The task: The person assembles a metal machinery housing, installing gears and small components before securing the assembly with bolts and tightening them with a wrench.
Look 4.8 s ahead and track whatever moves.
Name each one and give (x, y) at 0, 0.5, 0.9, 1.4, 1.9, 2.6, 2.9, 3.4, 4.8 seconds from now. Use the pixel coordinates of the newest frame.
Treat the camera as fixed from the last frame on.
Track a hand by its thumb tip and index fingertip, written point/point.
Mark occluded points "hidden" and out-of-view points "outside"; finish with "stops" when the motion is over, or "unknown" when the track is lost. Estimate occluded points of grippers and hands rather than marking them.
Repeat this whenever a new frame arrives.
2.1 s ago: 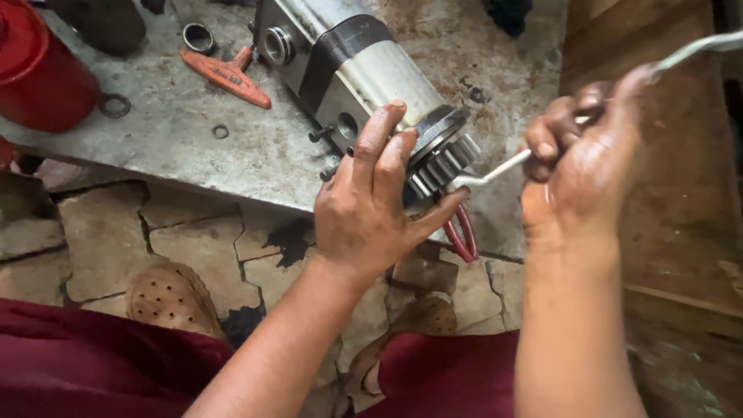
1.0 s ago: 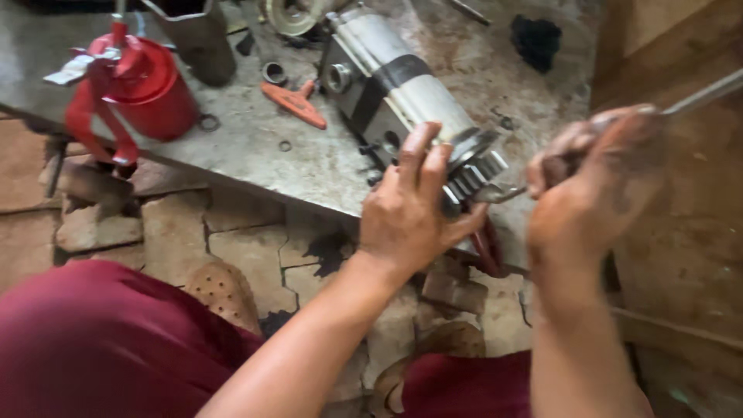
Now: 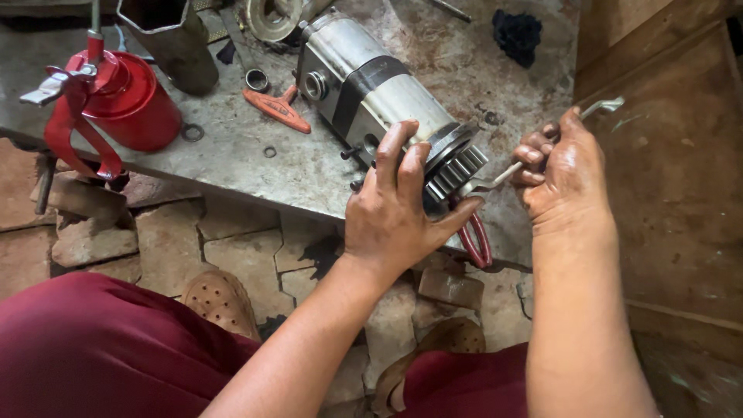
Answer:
silver metal gear pump housing: (383, 104) (386, 102) (389, 106) (383, 106) (395, 107) (395, 105) (387, 113) (402, 140) (403, 138)
silver offset ring wrench: (541, 149) (552, 150) (595, 141) (581, 127) (605, 134) (627, 139) (609, 168) (613, 184) (369, 279)
left hand: (478, 202)/(420, 140) (477, 199)/(420, 142) (473, 199)/(421, 139) (466, 188)/(418, 138) (485, 214)/(426, 142) (366, 150)/(345, 152) (361, 149)/(347, 170) (464, 220)/(450, 211) (256, 129)/(255, 107)
right hand: (577, 108)/(554, 132) (595, 110)/(566, 134) (655, 105)/(600, 127) (608, 110)/(564, 135) (644, 94)/(600, 125) (670, 111)/(611, 138) (659, 142)/(605, 167) (670, 161)/(614, 182) (342, 262)/(360, 260)

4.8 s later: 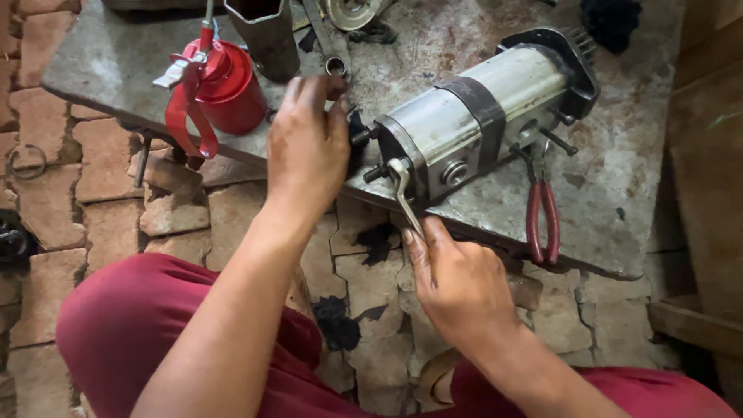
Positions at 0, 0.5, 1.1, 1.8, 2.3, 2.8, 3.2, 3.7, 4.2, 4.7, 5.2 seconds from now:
silver metal gear pump housing: (478, 116) (491, 120) (501, 114) (512, 122) (500, 112) (523, 112) (524, 110) (526, 119) (502, 125) (506, 128) (507, 123)
silver offset ring wrench: (432, 253) (450, 253) (448, 256) (433, 278) (434, 266) (456, 273) (461, 276) (451, 256) (456, 242) (473, 234) (452, 234)
left hand: (338, 103)/(338, 82) (444, 107)/(429, 86) (481, 173)/(421, 94) (496, 174)/(435, 91) (485, 130)/(426, 72) (474, 148)/(463, 81) (465, 136)/(472, 105) (457, 121)/(470, 113) (427, 103)/(452, 113) (437, 95)/(450, 108) (443, 95)/(450, 115)
right hand: (409, 235)/(424, 236) (434, 239)/(447, 245) (434, 245)/(449, 253) (423, 271)/(432, 276) (422, 258)/(433, 250) (444, 269)/(453, 259) (454, 282)/(461, 262) (440, 255)/(451, 246) (440, 240)/(458, 243) (457, 236)/(500, 253) (440, 230)/(466, 242)

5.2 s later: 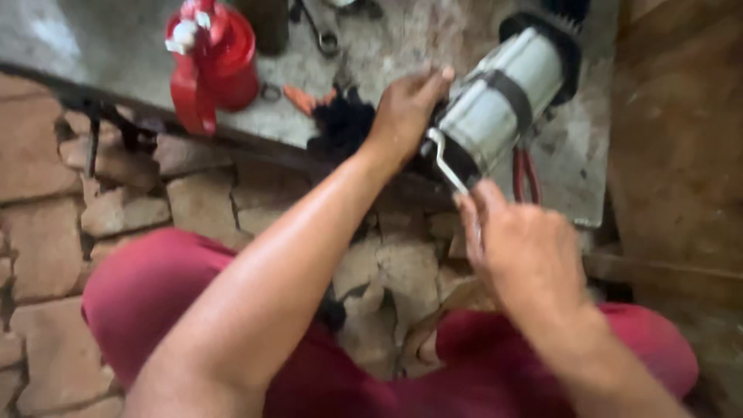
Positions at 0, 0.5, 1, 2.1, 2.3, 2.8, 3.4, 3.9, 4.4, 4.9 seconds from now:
silver metal gear pump housing: (505, 99) (508, 99) (507, 97) (509, 105) (510, 103) (510, 101) (510, 91) (491, 80) (466, 40) (472, 46)
silver offset ring wrench: (471, 202) (489, 198) (479, 198) (481, 218) (477, 217) (475, 210) (535, 212) (492, 177) (540, 175) (448, 230)
left hand: (447, 73)/(449, 92) (449, 79)/(446, 101) (447, 78)/(443, 103) (454, 87)/(439, 113) (453, 84)/(439, 112) (453, 77)/(441, 105) (454, 71)/(442, 96) (448, 54)/(440, 79) (448, 83)/(438, 98) (482, 98)/(470, 117)
right hand: (462, 199)/(483, 208) (476, 196)/(498, 188) (466, 195)/(483, 197) (471, 218)/(488, 229) (467, 216)/(483, 227) (463, 207)/(476, 216) (536, 206)/(518, 205) (493, 166)/(477, 174) (547, 155)/(526, 151) (488, 188)/(462, 218)

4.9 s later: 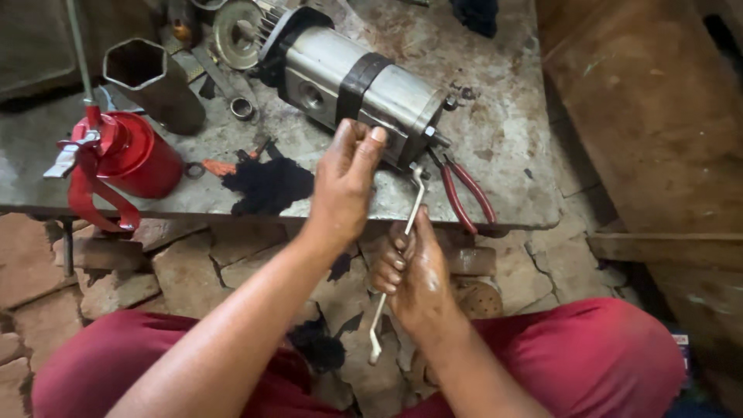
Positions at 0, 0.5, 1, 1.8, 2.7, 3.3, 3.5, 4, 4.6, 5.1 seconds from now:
silver metal gear pump housing: (351, 88) (354, 82) (360, 85) (380, 87) (355, 90) (360, 91) (359, 94) (347, 97) (337, 96) (333, 97)
silver offset ring wrench: (395, 260) (388, 251) (389, 253) (390, 253) (408, 223) (413, 223) (408, 228) (416, 239) (416, 212) (407, 203)
left hand: (375, 134)/(375, 151) (374, 129)/(367, 142) (390, 152)/(385, 83) (392, 164)/(436, 74) (389, 161)/(419, 67) (387, 156)/(425, 63) (385, 156)/(423, 66) (379, 141)/(410, 72) (369, 129)/(402, 69) (368, 127)/(396, 70)
right hand: (428, 209)/(405, 245) (416, 195)/(392, 228) (420, 194)/(394, 226) (424, 193)/(405, 224) (434, 178)/(407, 217) (426, 174)/(412, 214) (427, 176)/(413, 216) (444, 203)/(415, 238) (444, 153)/(417, 177) (438, 137)/(421, 170)

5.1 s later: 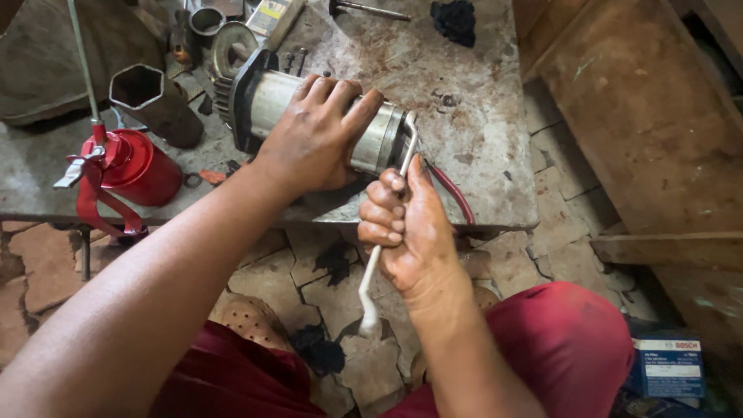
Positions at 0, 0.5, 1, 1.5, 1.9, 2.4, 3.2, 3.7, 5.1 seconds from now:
silver offset ring wrench: (389, 218) (393, 218) (399, 225) (392, 219) (419, 179) (470, 177) (422, 195) (414, 196) (453, 230)
left hand: (351, 146)/(375, 92) (351, 155)/(373, 88) (347, 151)/(374, 94) (351, 165)/(373, 94) (355, 166)/(370, 93) (364, 164)/(374, 85) (363, 168)/(377, 78) (366, 157)/(379, 82) (369, 163)/(380, 74)
right hand: (418, 154)/(401, 186) (369, 236)/(391, 192) (364, 250)/(384, 260) (372, 209)/(384, 216) (386, 162)/(400, 178) (449, 157)/(457, 165) (406, 197)/(412, 199) (396, 187)/(404, 192) (434, 218)/(443, 219)

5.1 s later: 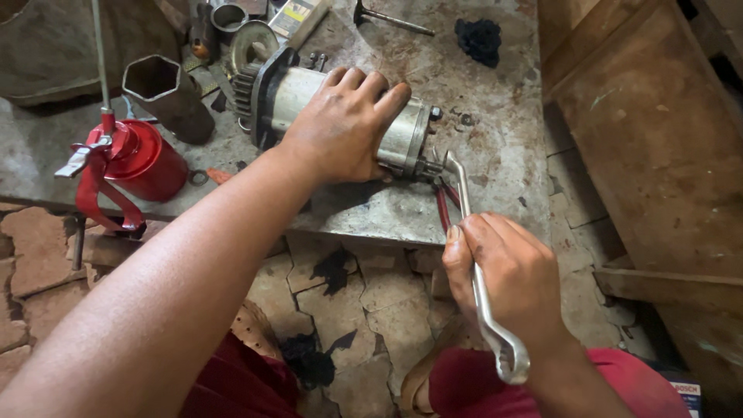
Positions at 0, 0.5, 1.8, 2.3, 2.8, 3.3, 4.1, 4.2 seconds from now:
silver metal gear pump housing: (334, 116) (337, 118) (340, 115) (344, 111) stops
silver offset ring wrench: (471, 248) (437, 265) (446, 229) (477, 231) (461, 245) (432, 244) (436, 241) (441, 240)
right hand: (453, 235)/(461, 235) (421, 262)/(431, 268) (425, 223)/(439, 231) (452, 221)/(464, 235) (447, 236)/(452, 249) (413, 235)/(421, 249) (421, 227)/(434, 235) (421, 235)/(433, 238)

